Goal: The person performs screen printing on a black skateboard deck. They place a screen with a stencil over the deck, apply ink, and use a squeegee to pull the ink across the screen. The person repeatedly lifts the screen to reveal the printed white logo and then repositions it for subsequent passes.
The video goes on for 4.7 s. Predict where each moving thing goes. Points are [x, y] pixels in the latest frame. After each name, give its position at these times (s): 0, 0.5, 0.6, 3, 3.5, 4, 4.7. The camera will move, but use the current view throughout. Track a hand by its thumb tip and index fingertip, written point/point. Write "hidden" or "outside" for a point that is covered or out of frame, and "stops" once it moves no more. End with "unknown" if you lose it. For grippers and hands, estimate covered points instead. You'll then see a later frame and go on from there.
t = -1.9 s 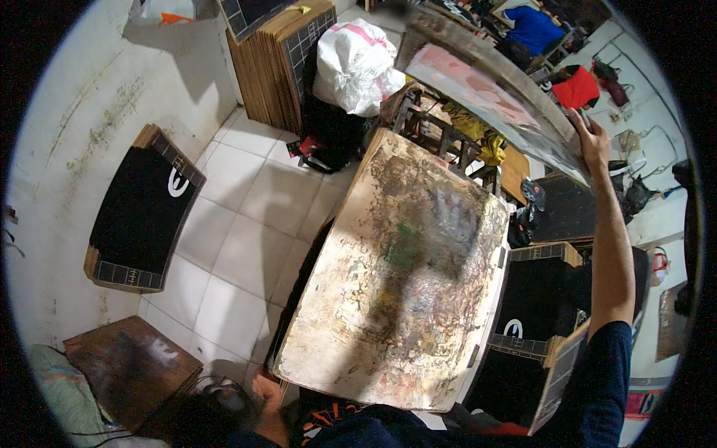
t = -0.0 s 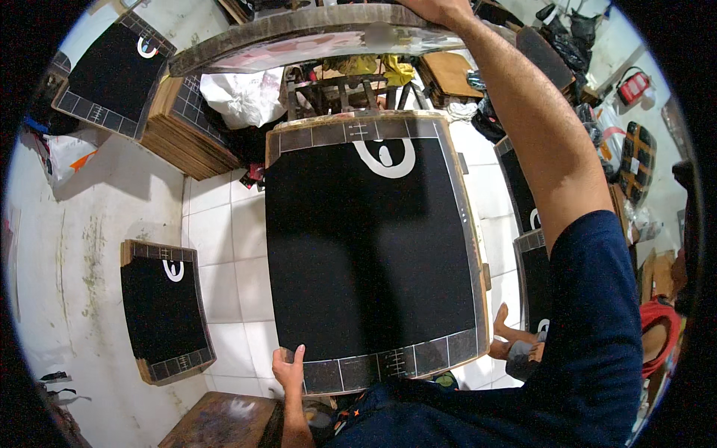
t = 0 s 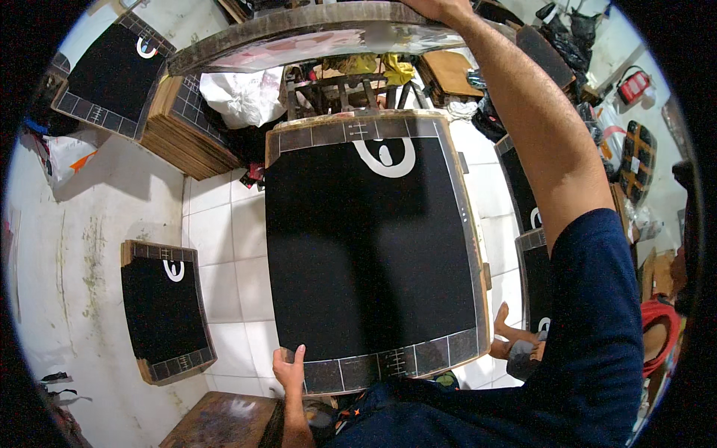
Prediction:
wooden screen printing frame: [330, 37] [335, 33] [334, 30] hidden [359, 105] [348, 148] [346, 148]
small squeegee: hidden hidden hidden hidden hidden [384, 146] [375, 121]
left hand: [302, 346]/[290, 354] [300, 345]/[279, 346] [300, 345]/[279, 345] [476, 294]/[479, 265] [268, 172]/[281, 154] [332, 227]/[307, 201] [324, 231]/[305, 203]

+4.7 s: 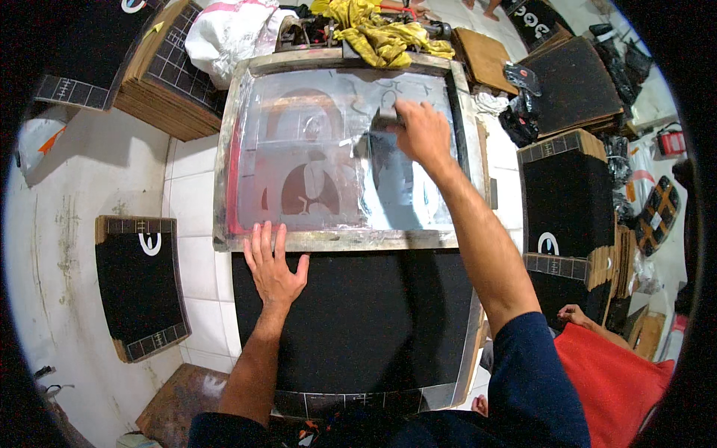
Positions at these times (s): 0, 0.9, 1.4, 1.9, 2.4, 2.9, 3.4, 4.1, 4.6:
wooden screen printing frame: [345, 151] [338, 154] [342, 153] [357, 71] outside outside outside outside outside
small squeegee: [390, 121] [415, 200] [404, 195] [495, 25] hidden hidden outside outside hidden
board with black fabric and white logo: hidden hidden hidden hidden hidden [297, 277] [191, 357] [216, 301] [361, 264]
left hand: [303, 256]/[281, 224] [305, 251]/[288, 231] [304, 252]/[287, 232] [194, 175]/[129, 152] [295, 385]/[286, 381] [304, 388]/[299, 382] [154, 407]/[152, 403] [185, 429]/[197, 427] [266, 368]/[257, 365]
right hand: [401, 132]/[399, 119] [420, 208]/[421, 187] [416, 205]/[416, 186] [448, 43]/[499, 29] outside unknown

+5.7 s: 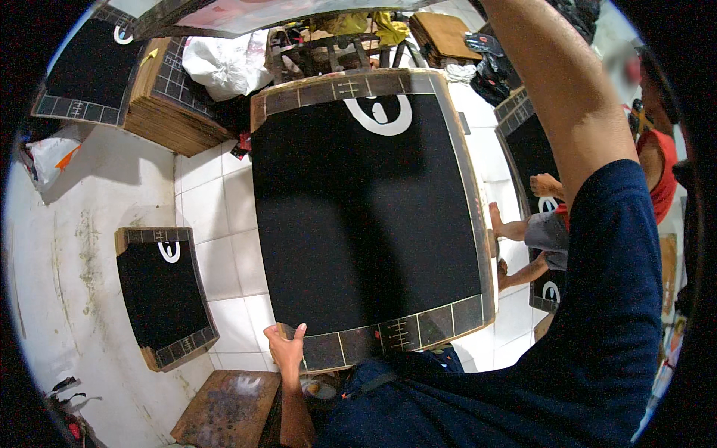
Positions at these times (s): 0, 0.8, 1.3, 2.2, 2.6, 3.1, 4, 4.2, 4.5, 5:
wooden screen printing frame: [291, 9] [344, 98] [340, 112] [336, 113] [338, 113] [341, 113] [339, 111] [341, 111] [349, 105] outside
small squeegee: hidden [389, 132] [374, 94] [374, 81] [386, 119] [388, 147] [370, 81] [371, 98] [397, 142] outside
left hand: [302, 325]/[274, 326] [227, 161]/[251, 159] [326, 197]/[297, 171] [325, 198]/[298, 171] unknown
right hand: outside [382, 133]/[398, 118] [379, 99]/[380, 87] [382, 88]/[376, 82] [396, 123]/[393, 110] [404, 146]/[398, 137] [376, 92]/[374, 76] [382, 108]/[379, 93] [402, 149]/[406, 133] outside

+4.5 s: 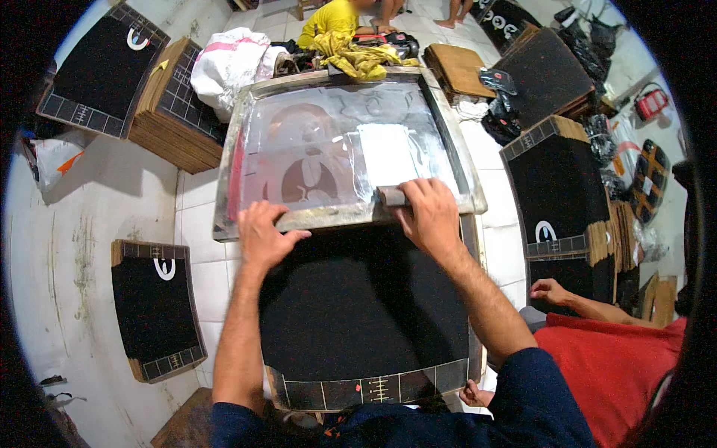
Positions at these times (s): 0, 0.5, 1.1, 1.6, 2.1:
wooden screen printing frame: [345, 151] [304, 23] [326, 15] stops
small squeegee: [394, 197] outside outside outside outside
left hand: [306, 230]/[283, 209] [211, 246]/[187, 237] [330, 381]/[324, 371] [324, 390]/[321, 387] [307, 393]/[306, 392]
right hand: [399, 205]/[405, 189] outside outside outside outside

